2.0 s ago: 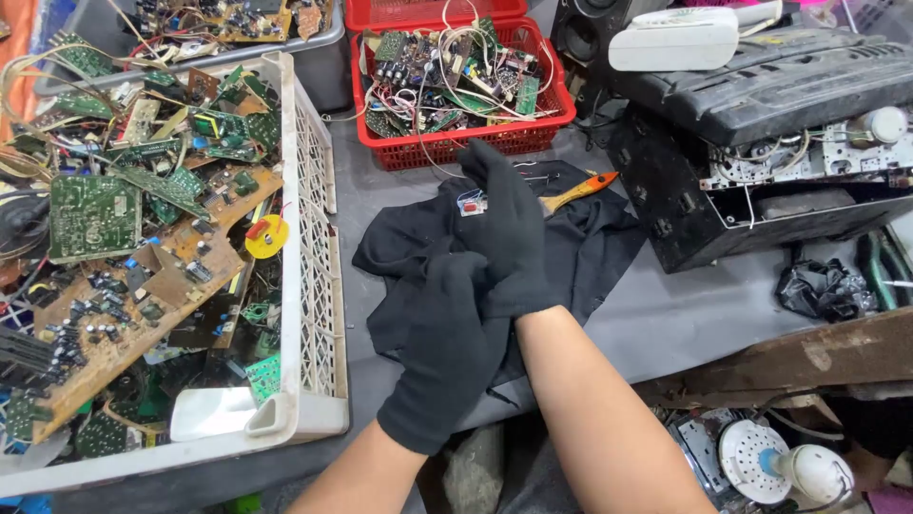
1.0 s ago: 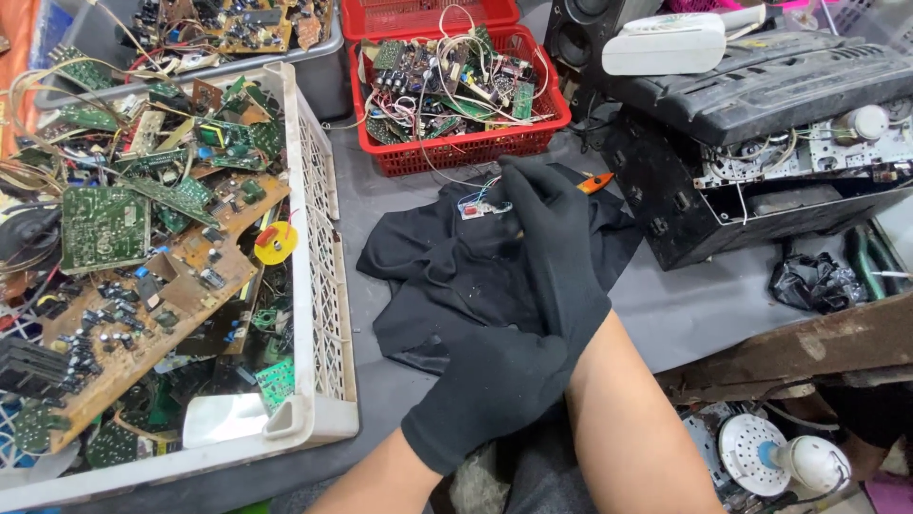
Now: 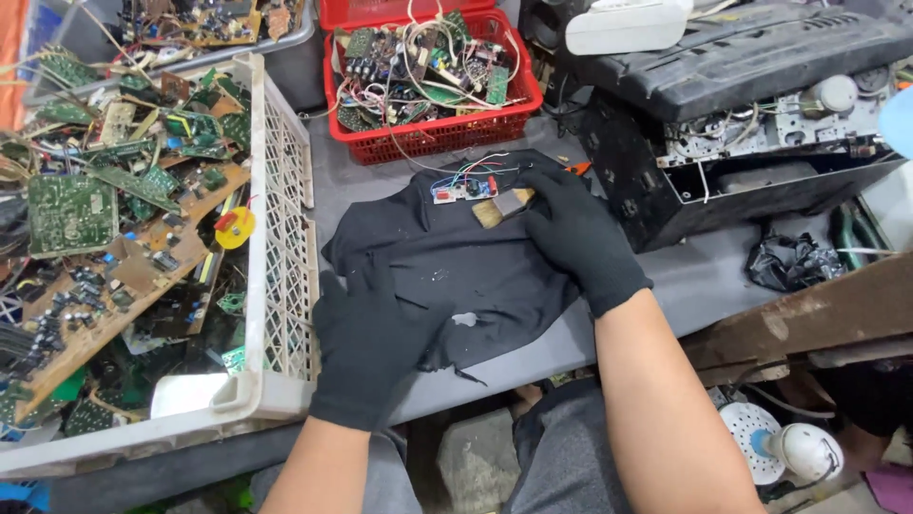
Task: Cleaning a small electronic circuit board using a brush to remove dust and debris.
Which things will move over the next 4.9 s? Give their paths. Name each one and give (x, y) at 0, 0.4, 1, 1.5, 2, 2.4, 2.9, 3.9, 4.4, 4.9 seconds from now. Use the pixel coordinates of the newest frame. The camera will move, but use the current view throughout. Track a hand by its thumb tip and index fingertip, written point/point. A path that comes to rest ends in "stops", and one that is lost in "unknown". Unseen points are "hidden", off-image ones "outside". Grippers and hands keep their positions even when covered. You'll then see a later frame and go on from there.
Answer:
small circuit board with colored wires: (465, 190) (478, 190) (472, 185) (465, 178) (455, 168) (442, 163) (475, 155) (491, 151) (499, 160) (511, 178)
orange-handled paintbrush: (525, 196) (543, 200) (532, 196) (520, 194) (542, 176) (571, 140) (592, 130) (545, 146) (536, 152) (527, 155)
left hand: (427, 310)/(375, 250) (468, 225)/(428, 197) (470, 186)/(443, 176) (454, 166)/(451, 162) (424, 157)/(436, 156) (422, 156)/(417, 172) (467, 161)/(469, 159) (476, 150)/(489, 158) (493, 156)/(503, 172) (507, 179)/(510, 167)
right hand: (520, 213)/(515, 177) (531, 202)/(531, 175) (528, 201)/(526, 176) (515, 199)/(514, 173) (539, 185)/(540, 168) (562, 154)/(575, 145) (583, 142)/(584, 132) (534, 146)/(553, 104) (524, 155)/(529, 140) (512, 163)/(522, 162)

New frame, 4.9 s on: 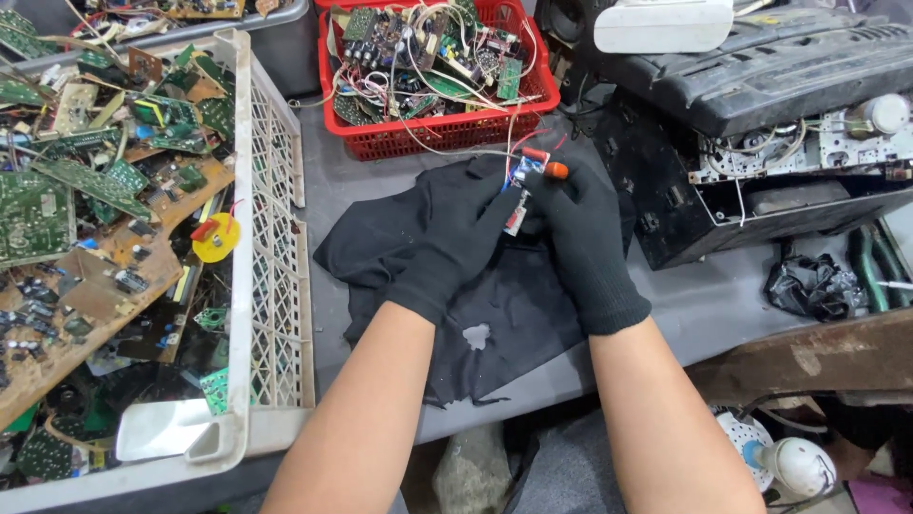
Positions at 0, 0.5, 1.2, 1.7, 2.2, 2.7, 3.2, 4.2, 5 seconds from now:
small circuit board with colored wires: (524, 188) (545, 206) (524, 165) (505, 174) (518, 158) (528, 169) (527, 172) (522, 209) (536, 209)
orange-handled paintbrush: (551, 168) (572, 169) (562, 178) (539, 181) (564, 173) (587, 151) (579, 158) (558, 156) (567, 145)
left hand: (519, 189)/(523, 174) (433, 145)/(439, 137) (511, 187)/(511, 181) (514, 163)/(512, 173) (519, 182)/(506, 145) (516, 181)/(504, 149) (509, 176)/(511, 166) (521, 191)/(515, 180) (442, 149)/(448, 167)
right hand: (527, 172)/(536, 170) (538, 176)/(532, 165) (524, 168)/(543, 157) (510, 185)/(528, 163) (541, 169)/(557, 149) (558, 148)/(581, 137) (542, 152)/(554, 141) (517, 165)/(534, 134) (549, 167)/(550, 138)

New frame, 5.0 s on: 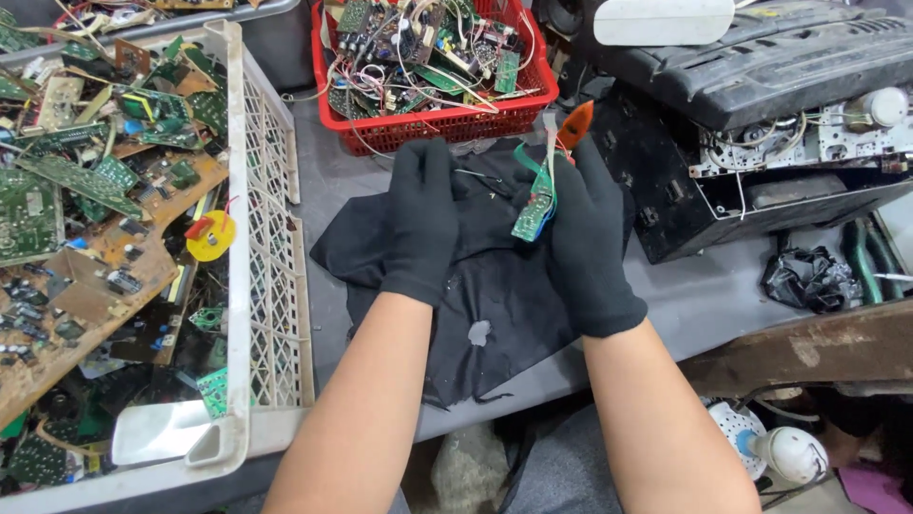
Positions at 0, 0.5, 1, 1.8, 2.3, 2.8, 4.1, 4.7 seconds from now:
small circuit board with colored wires: (538, 203) (553, 168) (508, 151) (545, 164) (517, 166) (488, 165) (503, 186) (506, 183)
orange-handled paintbrush: (569, 137) (606, 143) (626, 150) (596, 187) (566, 193) (576, 183) (550, 206) (553, 201)
left hand: (441, 142)/(448, 161) (540, 181)/(526, 203) (487, 175)/(483, 164) (514, 179)/(507, 183) (515, 187)/(501, 143) (489, 184)/(472, 150) (499, 192)/(484, 161) (483, 209)/(481, 167)
right hand: (552, 160)/(552, 130) (573, 133)/(587, 132) (625, 133)/(617, 146) (596, 143)/(598, 148) (573, 137)/(564, 128) (566, 164)/(570, 153) (526, 195)/(526, 195) (543, 181)/(543, 194)

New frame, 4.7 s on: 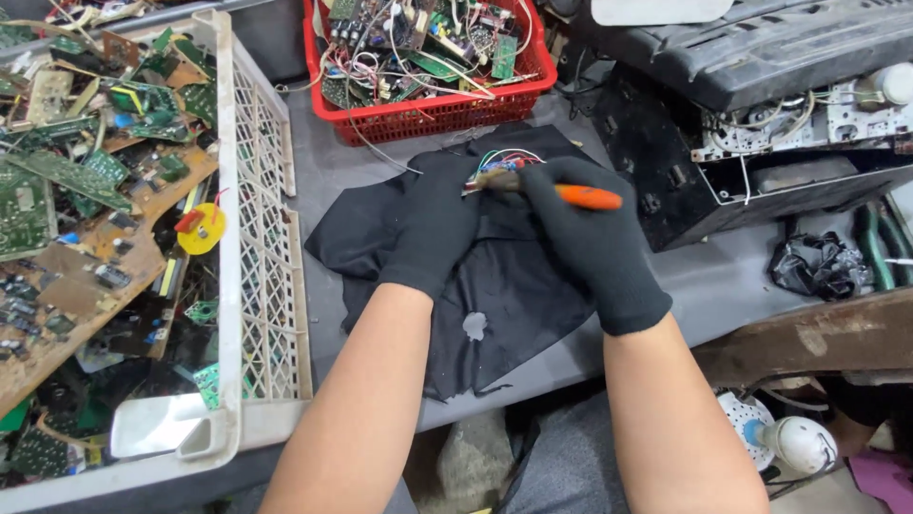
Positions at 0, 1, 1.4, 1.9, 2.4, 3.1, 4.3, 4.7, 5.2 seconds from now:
small circuit board with colored wires: (499, 173) (532, 163) (522, 164) (494, 180) (497, 176) (495, 176) (506, 174) stops
orange-handled paintbrush: (545, 190) (566, 204) (555, 204) (573, 175) (516, 201) (525, 195) (560, 180) (572, 175) (571, 174)
left hand: (477, 200)/(474, 157) (529, 193)/(518, 141) (510, 181)/(504, 144) (493, 181)/(486, 151) (491, 174)/(466, 162) (486, 188)/(481, 166) (488, 184)/(490, 160) stops
right hand: (534, 169)/(535, 182) (566, 135)/(570, 174) (559, 137)/(567, 165) (548, 154)/(558, 153) (496, 207)/(489, 187) (504, 201)/(504, 184) (547, 183)/(551, 170) (563, 161)/(565, 156) (555, 168)/(554, 160)

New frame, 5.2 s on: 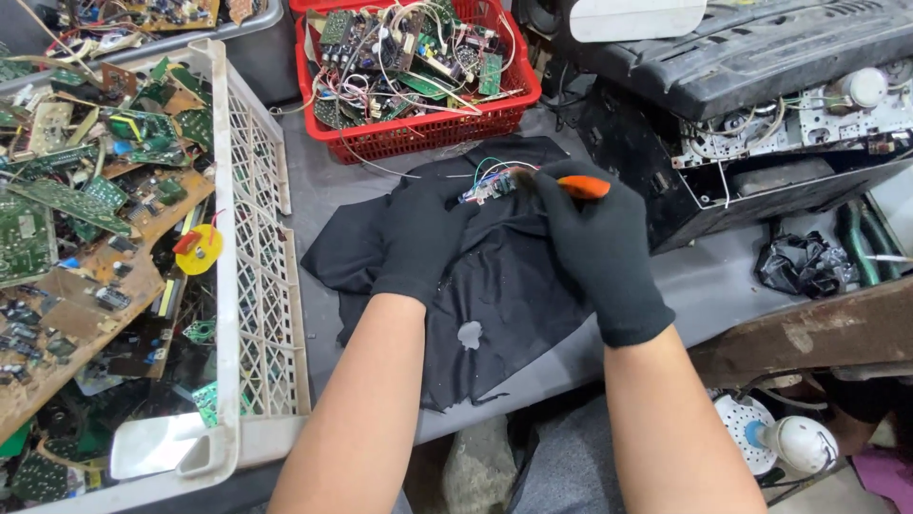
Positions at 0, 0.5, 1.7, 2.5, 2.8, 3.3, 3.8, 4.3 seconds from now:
orange-handled paintbrush: (553, 183) (522, 200) (523, 208) (548, 192) stops
right hand: (538, 177)/(536, 170) (503, 199)/(505, 194) (502, 202)/(499, 197) (528, 183)/(528, 180) (529, 179)/(530, 176) (528, 185)/(528, 179) (525, 180)/(527, 180) (530, 178)/(525, 178)

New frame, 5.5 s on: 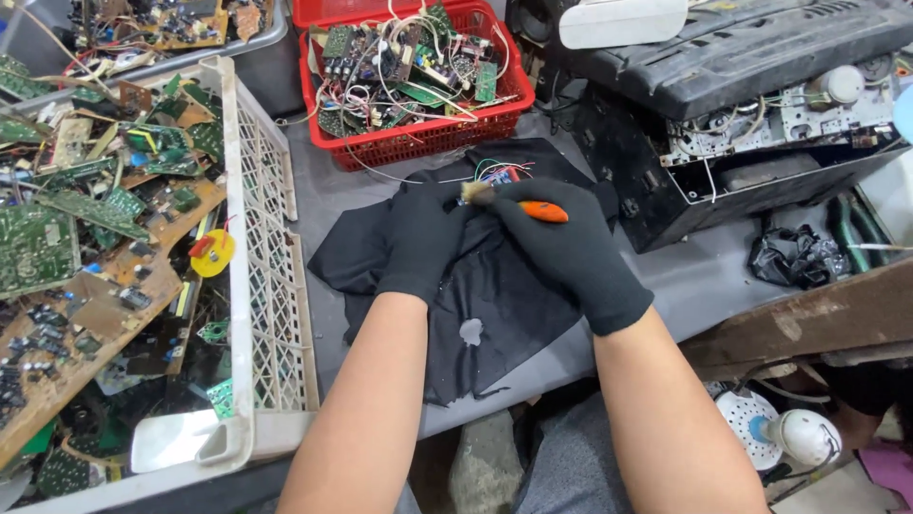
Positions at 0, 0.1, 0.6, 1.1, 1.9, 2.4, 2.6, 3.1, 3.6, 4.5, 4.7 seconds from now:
orange-handled paintbrush: (514, 204) (524, 198) (529, 198) (501, 220) (515, 207) (552, 185) (509, 209) (534, 192) (516, 205) (528, 201) (517, 201)
right hand: (495, 202)/(491, 195) (510, 195)/(503, 188) (515, 194)/(512, 185) (477, 222)/(472, 212) (501, 207)/(496, 196) (535, 177)/(537, 166) (492, 207)/(490, 196) (520, 186)/(520, 175) (497, 205)/(496, 192) (510, 200)/(505, 190) (501, 197)/(498, 190)

